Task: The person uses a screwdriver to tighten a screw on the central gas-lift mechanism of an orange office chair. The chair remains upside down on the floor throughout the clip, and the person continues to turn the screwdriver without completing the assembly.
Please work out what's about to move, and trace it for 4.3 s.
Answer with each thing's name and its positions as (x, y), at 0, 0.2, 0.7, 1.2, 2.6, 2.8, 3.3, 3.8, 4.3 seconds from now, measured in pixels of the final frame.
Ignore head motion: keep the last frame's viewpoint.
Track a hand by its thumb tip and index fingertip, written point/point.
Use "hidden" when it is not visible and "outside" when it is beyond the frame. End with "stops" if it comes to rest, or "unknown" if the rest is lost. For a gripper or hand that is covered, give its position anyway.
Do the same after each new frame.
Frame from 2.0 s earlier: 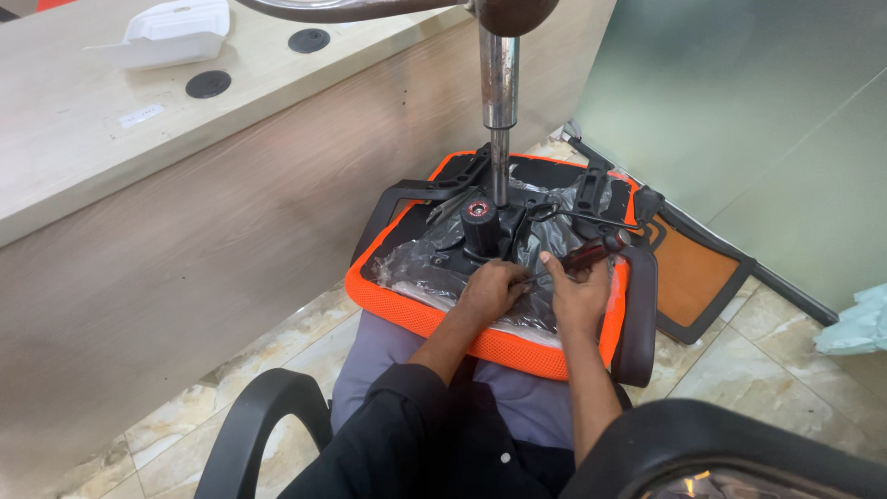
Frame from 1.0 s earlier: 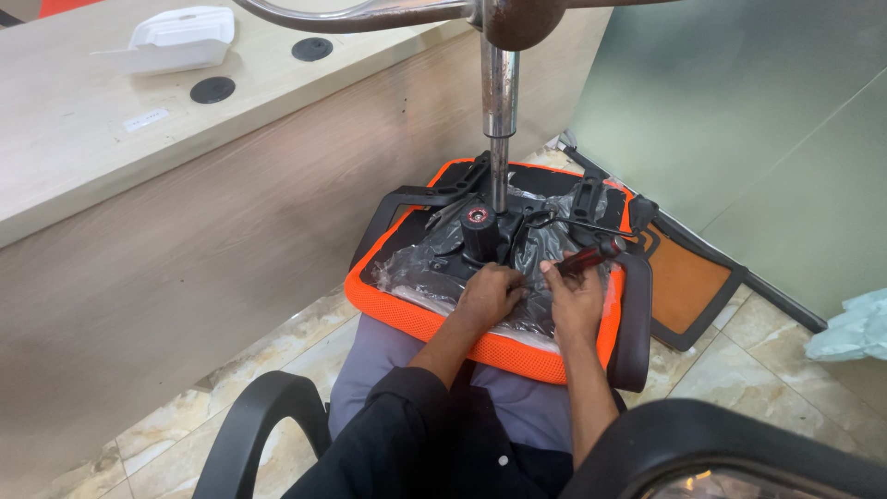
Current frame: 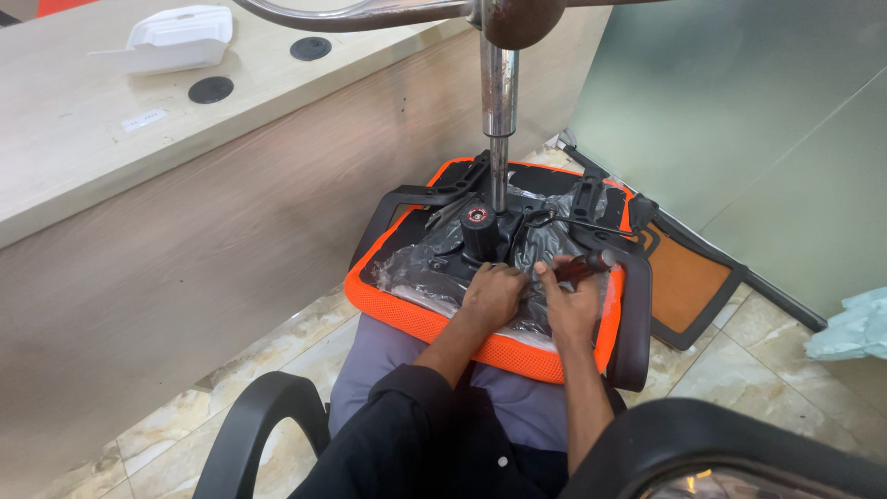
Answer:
right hand: (538, 266)/(558, 258) (564, 271)/(588, 248) (558, 277)/(576, 252) (551, 274)/(568, 253) (556, 274)/(571, 253) (554, 267)/(569, 254) (552, 272)/(579, 255) (538, 271)/(559, 265) (551, 272)/(570, 262)

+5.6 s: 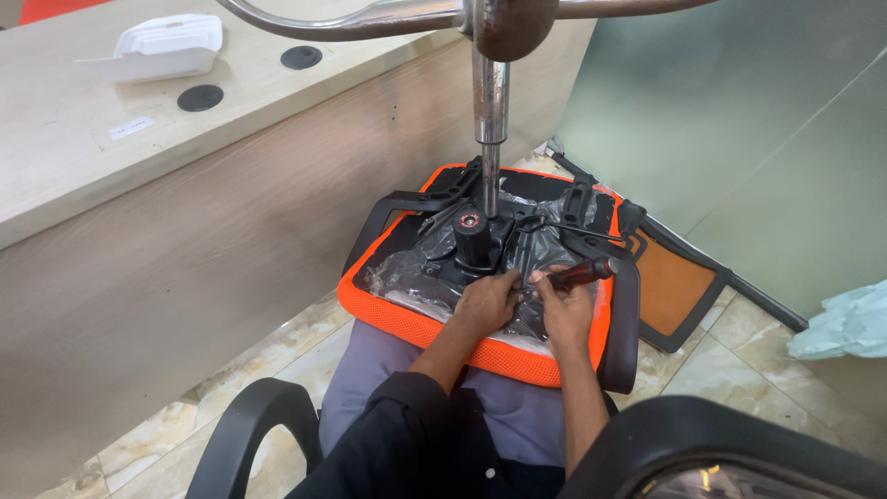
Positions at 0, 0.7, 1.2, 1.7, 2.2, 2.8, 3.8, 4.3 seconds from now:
screwdriver with dark red handle: (571, 276) (573, 275) (560, 261) (576, 276) (567, 265) (571, 269) (556, 268) (562, 264)
right hand: (538, 276)/(551, 268) (543, 276)/(551, 268) (531, 264)/(559, 249) (547, 271)/(580, 244) (538, 272)/(562, 256) (549, 261)/(580, 256) (535, 273)/(547, 253) (537, 265)/(553, 245)

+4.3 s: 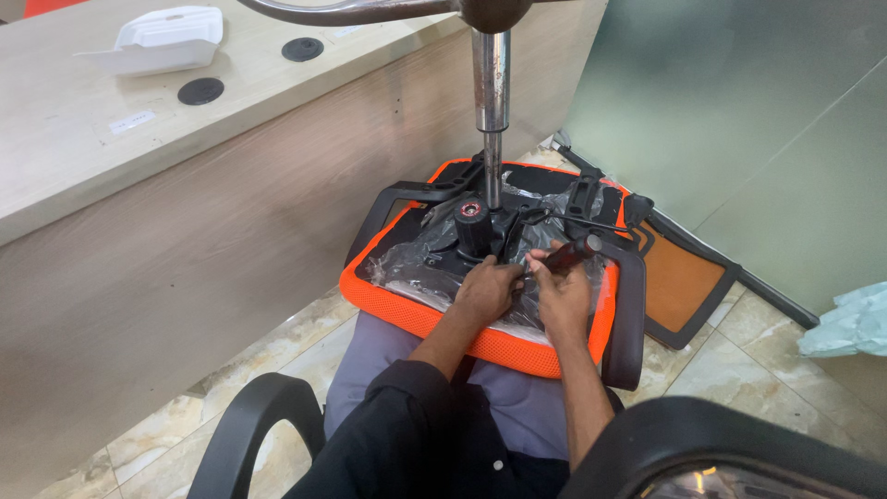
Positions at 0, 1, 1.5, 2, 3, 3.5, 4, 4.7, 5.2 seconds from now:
right hand: (534, 261)/(551, 240) (539, 257)/(561, 236) (542, 259)/(563, 238) (545, 265)/(567, 248) (528, 269)/(547, 244) (533, 268)/(551, 255) (534, 265)/(560, 260) (536, 268)/(554, 249) (530, 267)/(554, 255)

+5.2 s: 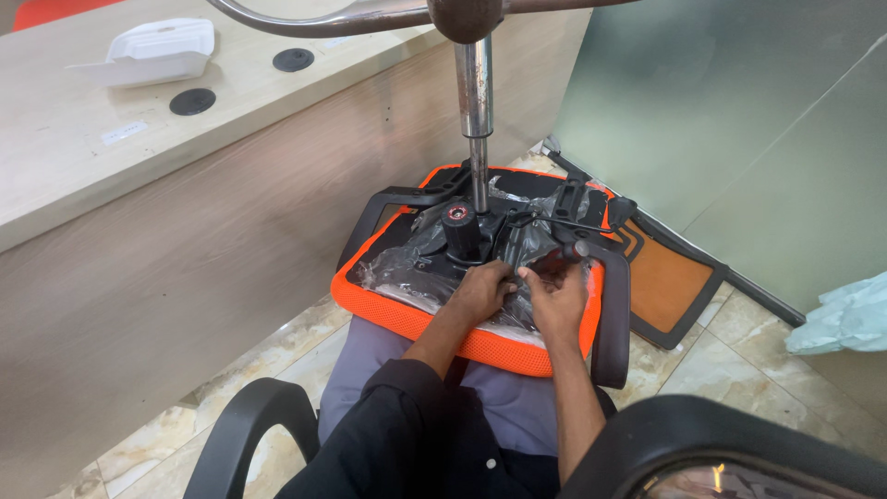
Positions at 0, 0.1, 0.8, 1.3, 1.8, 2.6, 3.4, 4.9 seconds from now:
right hand: (522, 268)/(545, 256) (523, 271)/(542, 270) (527, 270)/(544, 258) (529, 271)/(543, 258) (518, 277)/(529, 262) (518, 278)/(534, 245) (513, 277)/(524, 250) (517, 279)/(531, 278)

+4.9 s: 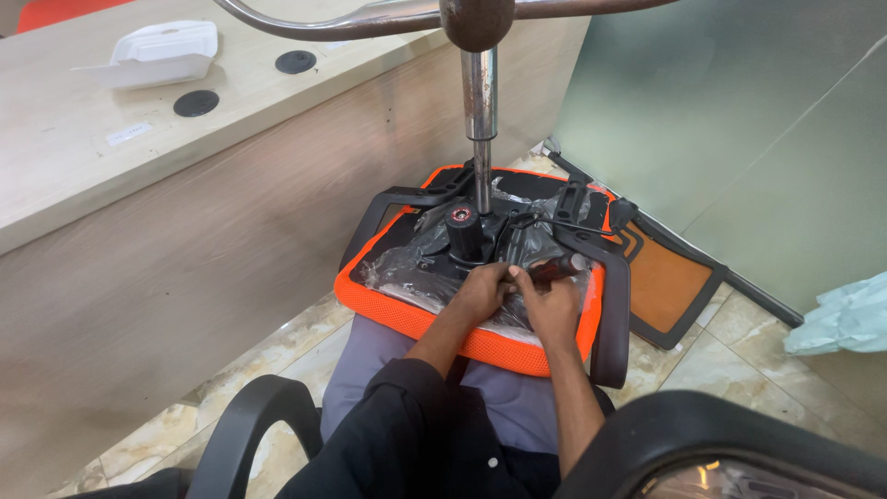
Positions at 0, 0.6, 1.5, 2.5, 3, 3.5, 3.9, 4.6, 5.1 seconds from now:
right hand: (518, 280)/(532, 279) (514, 281)/(533, 252) (512, 284)/(528, 252) (528, 274)/(545, 252) (524, 277)/(540, 252) (527, 275)/(541, 253) (522, 276)/(542, 247) (528, 259)/(548, 238) (521, 276)/(540, 248)

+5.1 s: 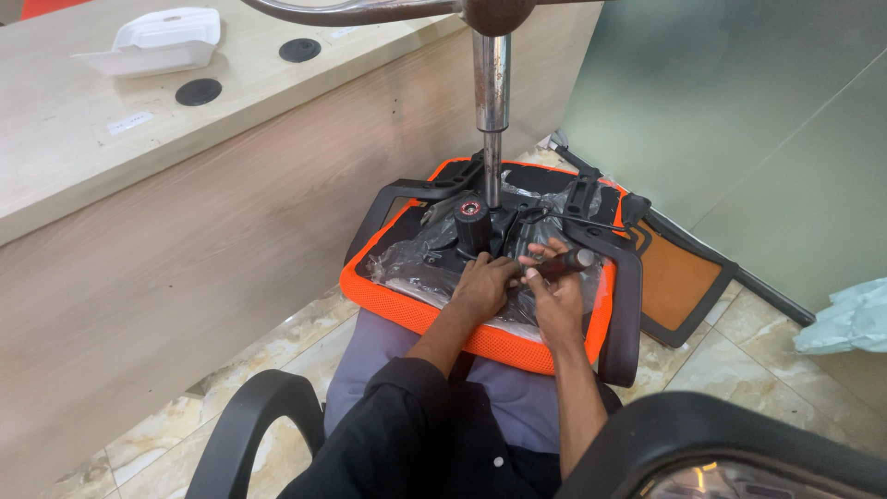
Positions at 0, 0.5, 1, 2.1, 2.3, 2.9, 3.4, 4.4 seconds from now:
right hand: (528, 272)/(548, 244) (530, 273)/(543, 252) (529, 272)/(540, 252) (524, 267)/(533, 249) (518, 269)/(532, 261) (519, 274)/(535, 252) (528, 271)/(545, 251) (529, 268)/(543, 249)

